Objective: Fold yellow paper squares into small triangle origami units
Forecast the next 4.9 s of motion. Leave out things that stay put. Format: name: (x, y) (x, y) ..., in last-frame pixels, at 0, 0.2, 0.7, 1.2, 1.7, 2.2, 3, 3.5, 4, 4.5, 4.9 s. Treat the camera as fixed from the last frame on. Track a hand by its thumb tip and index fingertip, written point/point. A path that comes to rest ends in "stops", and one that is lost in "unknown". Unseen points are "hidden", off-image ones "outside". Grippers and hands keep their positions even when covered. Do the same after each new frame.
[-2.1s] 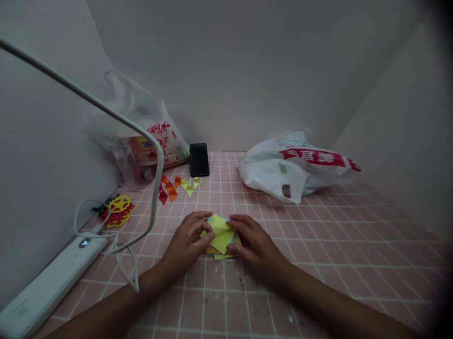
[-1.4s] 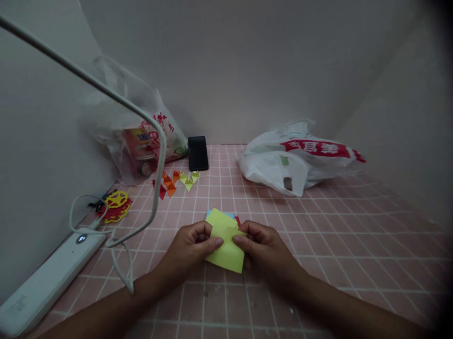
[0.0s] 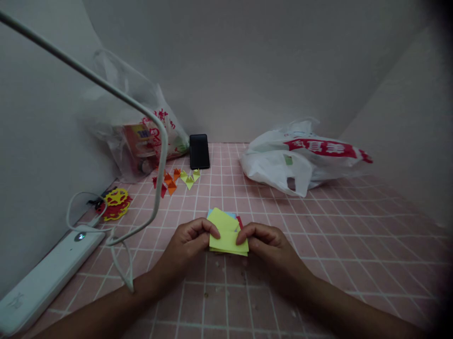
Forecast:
yellow paper square: (229, 242) (228, 242) (226, 248) (234, 236) (228, 242) (228, 244) (229, 241) (230, 243) (227, 257) (222, 245) (225, 255)
left hand: (214, 236)/(216, 238) (216, 235)/(216, 237) (228, 243)/(224, 242) (213, 229)/(221, 214) (226, 240)/(223, 244) (225, 237)/(219, 242) (217, 235)/(218, 236) (215, 236)/(220, 239) (230, 248)/(227, 256) (227, 235)/(217, 247) (232, 246)/(219, 252)
right hand: (240, 241)/(239, 244) (239, 239)/(239, 242) (228, 250)/(230, 248) (237, 230)/(233, 245) (234, 245)/(233, 241) (233, 240)/(232, 242) (242, 241)/(240, 241) (245, 244)/(243, 244) (245, 254)/(242, 263) (236, 232)/(237, 247) (237, 231)/(241, 252)

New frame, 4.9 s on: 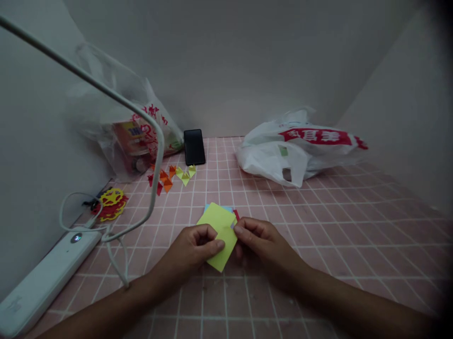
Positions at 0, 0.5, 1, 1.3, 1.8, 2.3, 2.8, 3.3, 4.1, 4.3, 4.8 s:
yellow paper square: (222, 249) (223, 239) (221, 234) (220, 238) (222, 237) (221, 236) (218, 233) (221, 237) (224, 243) (223, 247) (224, 247)
left hand: (227, 239)/(215, 246) (227, 239)/(222, 242) (227, 237)/(224, 234) (229, 242)/(223, 243) (221, 234)/(213, 244) (217, 231)/(209, 244) (214, 227)/(207, 240) (217, 232)/(210, 247) (219, 234)/(216, 245) (221, 240)/(217, 252) (221, 240)/(215, 252)
right hand: (232, 224)/(238, 245) (229, 240)/(237, 250) (229, 246)/(219, 223) (230, 240)/(232, 252) (232, 237)/(236, 250) (233, 236)/(235, 245) (228, 245)/(219, 221) (232, 234)/(237, 242) (235, 235)/(239, 246) (228, 240)/(231, 244) (227, 242)/(234, 250)

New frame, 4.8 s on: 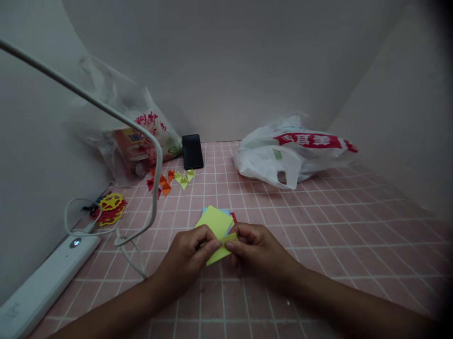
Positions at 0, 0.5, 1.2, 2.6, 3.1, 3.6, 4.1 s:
left hand: (219, 242)/(213, 255) (225, 256)/(213, 266) (226, 257)/(214, 264) (220, 242)/(213, 248) (221, 241)/(217, 255) (221, 241)/(217, 251) (220, 242)/(219, 252)
right hand: (224, 244)/(231, 252) (227, 245)/(235, 259) (224, 249)/(232, 259) (225, 242)/(230, 243) (228, 242)/(222, 239) (232, 244)/(225, 246) (228, 242)/(232, 241)

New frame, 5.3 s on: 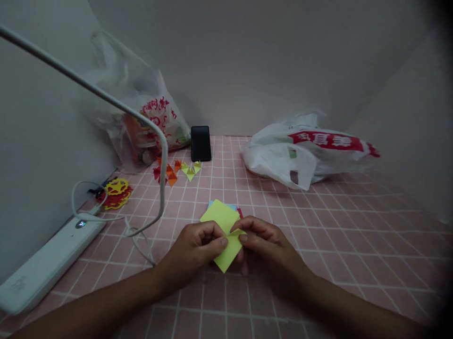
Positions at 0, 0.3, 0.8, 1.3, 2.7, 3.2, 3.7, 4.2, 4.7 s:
yellow paper square: (227, 250) (226, 250) (224, 250) (223, 249) (222, 242) (224, 243) (225, 244) (225, 238) (224, 238)
left hand: (230, 240)/(223, 250) (230, 238)/(224, 247) (231, 234)/(228, 242) (229, 233)/(222, 241) (228, 231)/(219, 237) (229, 229)/(224, 240) (229, 232)/(222, 239) (227, 232)/(224, 235) (225, 231)/(222, 227)
right hand: (238, 236)/(234, 234) (240, 237)/(232, 236) (241, 241)/(231, 244) (237, 237)/(232, 230) (239, 225)/(236, 237) (234, 229)/(237, 237) (235, 230)/(235, 234) (236, 227)/(236, 231) (234, 229)/(237, 236)

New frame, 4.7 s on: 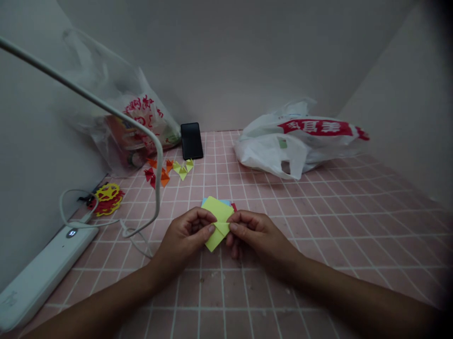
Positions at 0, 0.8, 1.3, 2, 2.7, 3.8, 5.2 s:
left hand: (217, 227)/(215, 224) (218, 223)/(217, 232) (218, 224)/(215, 234) (215, 220)/(213, 231) (217, 225)/(215, 235) (220, 230)/(215, 235) (216, 230)/(209, 237)
right hand: (226, 225)/(230, 231) (225, 226)/(229, 233) (225, 226)/(227, 231) (222, 237)/(224, 237) (222, 235)/(224, 235) (234, 232)/(233, 236) (228, 223)/(227, 226)

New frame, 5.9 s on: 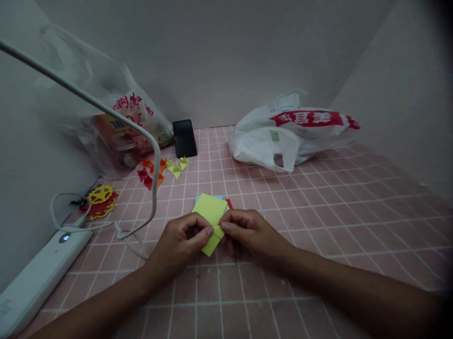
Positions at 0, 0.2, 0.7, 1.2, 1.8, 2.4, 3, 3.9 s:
yellow paper square: (212, 239) (213, 243) (209, 239) (211, 243) (210, 233) (218, 238) (218, 240) (221, 246)
left hand: (214, 229)/(212, 237) (214, 232)/(211, 243) (212, 228)/(203, 235) (215, 230)/(208, 236) (210, 222)/(206, 229) (214, 232)/(207, 239) (214, 224)/(213, 234) (216, 229)/(212, 234)
right hand: (219, 223)/(225, 237) (216, 230)/(222, 240) (222, 215)/(231, 230) (217, 224)/(227, 234) (216, 226)/(225, 232) (219, 226)/(226, 239) (217, 230)/(227, 243) (218, 232)/(232, 245)

